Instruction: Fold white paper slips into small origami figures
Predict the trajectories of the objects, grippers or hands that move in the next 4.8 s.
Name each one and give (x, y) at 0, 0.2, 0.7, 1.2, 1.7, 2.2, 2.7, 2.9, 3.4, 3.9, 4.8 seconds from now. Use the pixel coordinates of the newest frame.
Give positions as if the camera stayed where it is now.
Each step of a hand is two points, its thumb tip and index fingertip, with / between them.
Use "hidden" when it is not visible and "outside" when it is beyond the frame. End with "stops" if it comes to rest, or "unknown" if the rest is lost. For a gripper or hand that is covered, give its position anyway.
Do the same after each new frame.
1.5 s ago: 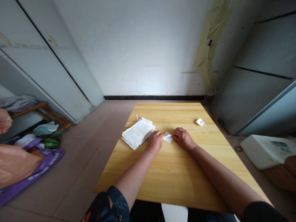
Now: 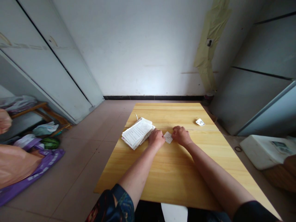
left hand: (162, 136)/(162, 138) (162, 136)/(162, 137) (161, 137)/(162, 138) (166, 143)/(171, 138) (167, 145)/(171, 139) (168, 146)/(171, 141) (169, 147)/(171, 141) (168, 148)/(169, 140) (166, 149)/(167, 141) (166, 135)/(167, 132) (163, 135)/(166, 133)
right hand: (175, 134)/(173, 136) (175, 134)/(174, 135) (172, 136)/(169, 137) (171, 138)/(168, 136) (175, 138)/(170, 136) (173, 141)/(168, 136) (173, 141)/(167, 135) (173, 141)/(168, 136) (175, 139)/(171, 136) (175, 139)/(170, 136) (173, 140)/(168, 137)

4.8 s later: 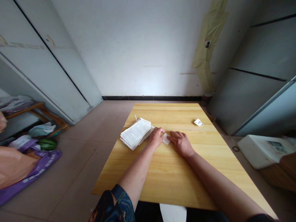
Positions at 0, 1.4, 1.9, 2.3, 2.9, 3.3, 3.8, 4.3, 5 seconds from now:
left hand: (161, 136)/(164, 133) (161, 141)/(164, 140) (159, 143)/(162, 139) (159, 143)/(162, 139) (160, 143)/(162, 139) (159, 143)/(162, 139) (166, 145)/(170, 141) (166, 145)/(168, 141) (163, 143)/(164, 132)

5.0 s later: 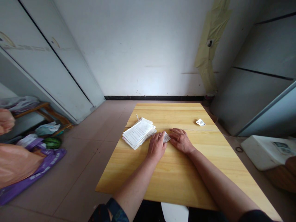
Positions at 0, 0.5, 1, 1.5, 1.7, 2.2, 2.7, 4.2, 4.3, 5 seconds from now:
left hand: (165, 142)/(166, 132) (164, 140)/(165, 134) (164, 136)/(167, 138) (163, 136)/(164, 134) (164, 139)/(166, 136) (163, 139)/(163, 135) (166, 142)/(169, 140) (163, 136)/(163, 139) (163, 136)/(163, 138) (163, 136)/(162, 137)
right hand: (170, 139)/(168, 136) (172, 136)/(171, 136) (169, 137)/(164, 133) (172, 139)/(167, 133) (173, 136)/(173, 131) (170, 139)/(170, 134) (171, 137)/(170, 137) (173, 136)/(173, 139) stops

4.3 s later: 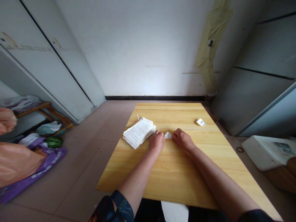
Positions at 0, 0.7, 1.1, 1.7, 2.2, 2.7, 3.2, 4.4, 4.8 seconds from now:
left hand: (163, 136)/(163, 138) (163, 136)/(162, 136) (163, 136)/(161, 136) (160, 137)/(162, 136) (168, 142)/(173, 139) (168, 144)/(172, 140) (168, 144)/(172, 140) (168, 145)/(170, 139) (172, 146)/(171, 139)

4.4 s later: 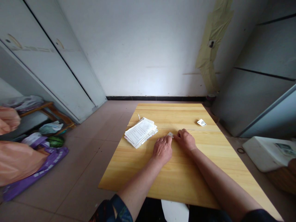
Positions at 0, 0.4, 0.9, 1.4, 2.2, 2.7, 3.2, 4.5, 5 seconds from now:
left hand: (169, 145)/(172, 139) (173, 146)/(172, 139) (173, 147)/(172, 139) (171, 147)/(171, 137) (169, 144)/(168, 135) (168, 139)/(168, 133) (171, 137)/(173, 135) (167, 135)/(170, 136) (166, 134)/(165, 130)
right hand: (175, 135)/(178, 138) (176, 135)/(178, 137) (174, 135)/(178, 137) (173, 137)/(175, 138) (174, 139)/(173, 139) (172, 137)/(171, 138) (170, 140)/(170, 139) (173, 134)/(173, 130) (169, 137)/(173, 137)

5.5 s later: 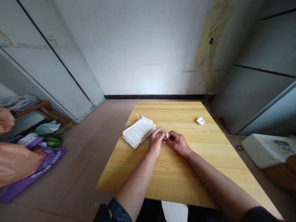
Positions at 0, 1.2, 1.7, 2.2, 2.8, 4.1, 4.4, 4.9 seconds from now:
left hand: (165, 133)/(163, 127) (165, 134)/(164, 128) (166, 136)/(166, 129) (166, 138)/(166, 130) (166, 139)/(167, 133) (167, 135)/(167, 134) (170, 140)/(167, 132) (170, 139)/(167, 132)
right hand: (166, 140)/(167, 139) (166, 138)/(165, 134) (167, 140)/(170, 135) (167, 140)/(169, 136) (171, 141)/(173, 138) (171, 139)/(169, 133) (171, 137)/(170, 132) (171, 136)/(170, 131)

